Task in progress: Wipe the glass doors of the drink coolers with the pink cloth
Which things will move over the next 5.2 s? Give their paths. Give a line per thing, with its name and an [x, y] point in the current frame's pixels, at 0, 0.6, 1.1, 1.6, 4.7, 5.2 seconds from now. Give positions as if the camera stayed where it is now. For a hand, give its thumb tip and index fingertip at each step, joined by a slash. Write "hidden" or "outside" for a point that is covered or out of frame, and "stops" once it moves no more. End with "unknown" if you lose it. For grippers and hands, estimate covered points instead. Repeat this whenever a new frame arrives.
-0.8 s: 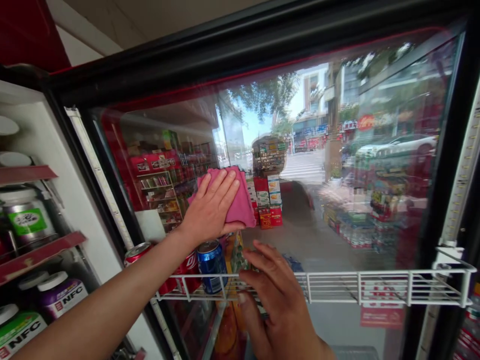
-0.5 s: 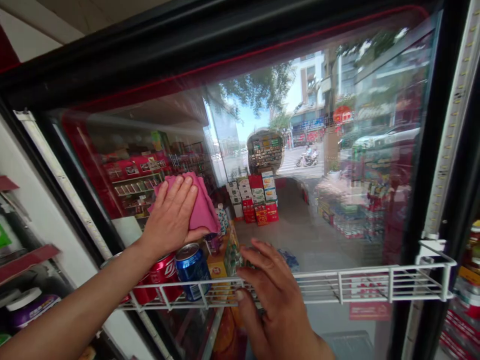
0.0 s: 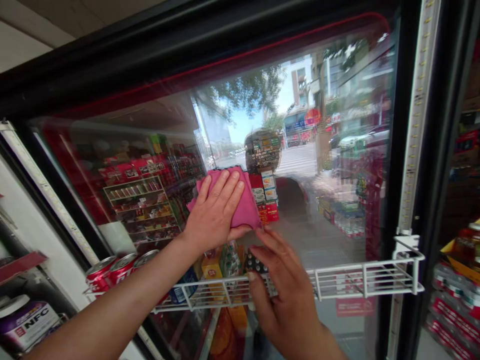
pink cloth: [227, 199] [252, 197] [291, 197] [288, 191] [282, 148] [267, 154]
left hand: [249, 229]/[242, 182] [274, 227]/[269, 180] [313, 227]/[313, 178] [311, 220]/[309, 172] unknown
right hand: [256, 272]/[249, 250] [307, 245]/[304, 219] [338, 233]/[353, 193] [381, 251]/[396, 214] [272, 167]/[282, 123] [247, 161]/[271, 121]

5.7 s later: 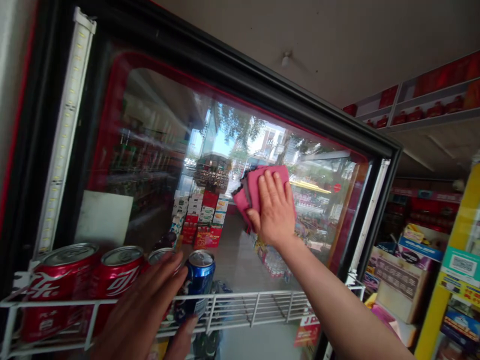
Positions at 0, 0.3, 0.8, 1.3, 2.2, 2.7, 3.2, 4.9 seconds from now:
pink cloth: [262, 194] [249, 175] [216, 167] [172, 194] [129, 144] [125, 188] [225, 212] [330, 221]
left hand: [181, 312]/[183, 271] [165, 258]/[151, 220] [170, 251]/[155, 217] [170, 248]/[135, 213] [171, 254]/[119, 222] [171, 255]/[118, 225] [171, 253]/[130, 218] unknown
right hand: [245, 208]/[258, 176] [231, 182]/[251, 154] [201, 195]/[200, 156] [159, 240]/[134, 205] [110, 175]/[78, 131] [109, 222]/[72, 201] [211, 243]/[194, 214] [313, 236]/[321, 210]

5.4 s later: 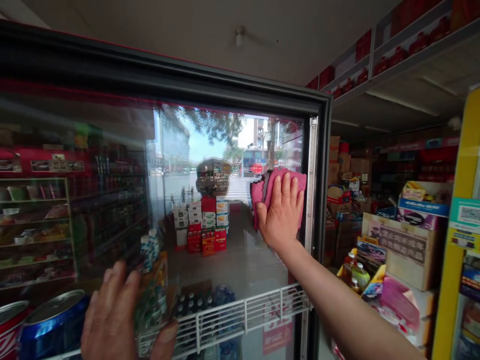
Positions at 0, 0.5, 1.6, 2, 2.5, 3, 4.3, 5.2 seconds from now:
pink cloth: [277, 195] [191, 198] [254, 178] [173, 177] [57, 177] outside [92, 223] outside
right hand: [258, 201]/[275, 176] [168, 230]/[170, 188] [232, 189]/[249, 156] [152, 192]/[162, 150] [36, 201]/[32, 145] outside [66, 269]/[33, 226] outside

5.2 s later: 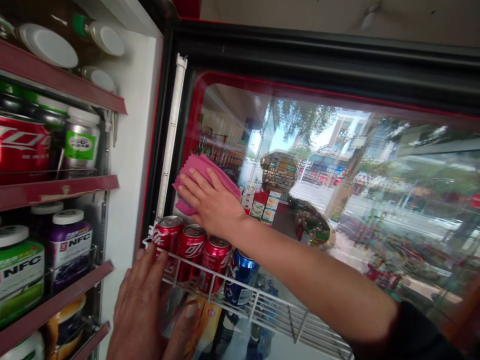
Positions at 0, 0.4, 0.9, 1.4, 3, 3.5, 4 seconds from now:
pink cloth: [205, 185] [259, 203] [333, 230] [419, 259] hidden hidden outside
left hand: [185, 301]/[166, 254] [240, 313]/[228, 262] [314, 333]/[313, 279] outside/[377, 312] unknown
right hand: [191, 214]/[177, 187] [244, 233]/[232, 200] [313, 263]/[307, 226] [384, 288]/[385, 250] unknown

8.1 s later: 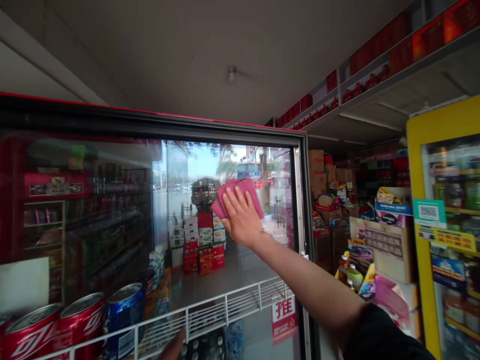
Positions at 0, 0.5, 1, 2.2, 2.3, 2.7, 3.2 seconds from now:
pink cloth: [238, 201] [252, 192] [248, 188] [175, 200] [169, 202] [231, 192] [174, 198]
right hand: [221, 219]/[222, 195] [242, 213]/[239, 184] [237, 206]/[233, 184] [159, 228]/[149, 196] [153, 234]/[143, 202] [220, 211]/[220, 184] [161, 211]/[162, 180]

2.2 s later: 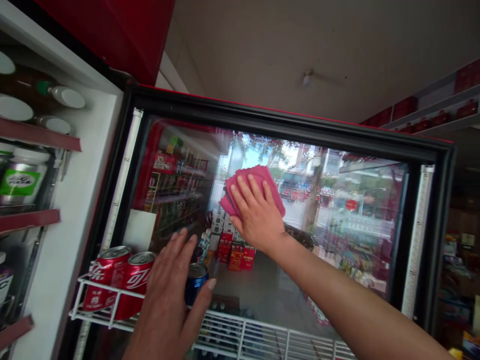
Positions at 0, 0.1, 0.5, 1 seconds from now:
pink cloth: [252, 194] [246, 195] [315, 203] [255, 193]
left hand: [206, 280]/[197, 240] [209, 277]/[201, 238] [168, 272]/[158, 231] [131, 272]/[119, 232]
right hand: [232, 217]/[233, 184] [227, 222]/[226, 189] [293, 219]/[303, 190] [237, 202]/[247, 172]

